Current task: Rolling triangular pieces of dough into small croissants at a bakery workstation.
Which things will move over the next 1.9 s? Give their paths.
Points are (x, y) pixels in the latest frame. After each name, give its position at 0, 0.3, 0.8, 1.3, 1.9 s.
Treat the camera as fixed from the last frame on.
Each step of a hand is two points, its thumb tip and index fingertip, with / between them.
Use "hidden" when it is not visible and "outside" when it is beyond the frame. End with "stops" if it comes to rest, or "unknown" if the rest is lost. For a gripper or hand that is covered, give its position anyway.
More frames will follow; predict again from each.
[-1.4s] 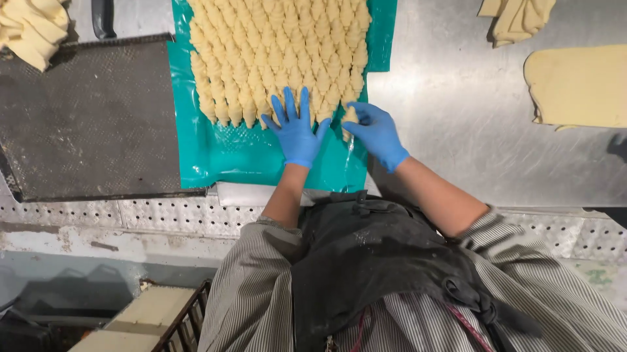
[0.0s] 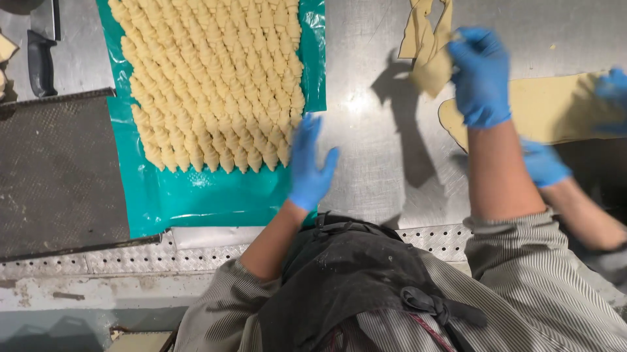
triangular piece of dough: (434, 68) (364, 144) (360, 169) (345, 152) (336, 150)
left hand: (337, 149)/(320, 119) (362, 153)/(361, 141) (357, 178)/(358, 163) (354, 196)/(351, 167) (332, 187)/(336, 173)
right hand: (454, 46)/(461, 36) (376, 125)/(376, 114) (362, 137)/(343, 144) (342, 146)/(337, 145) (340, 190)/(339, 181)

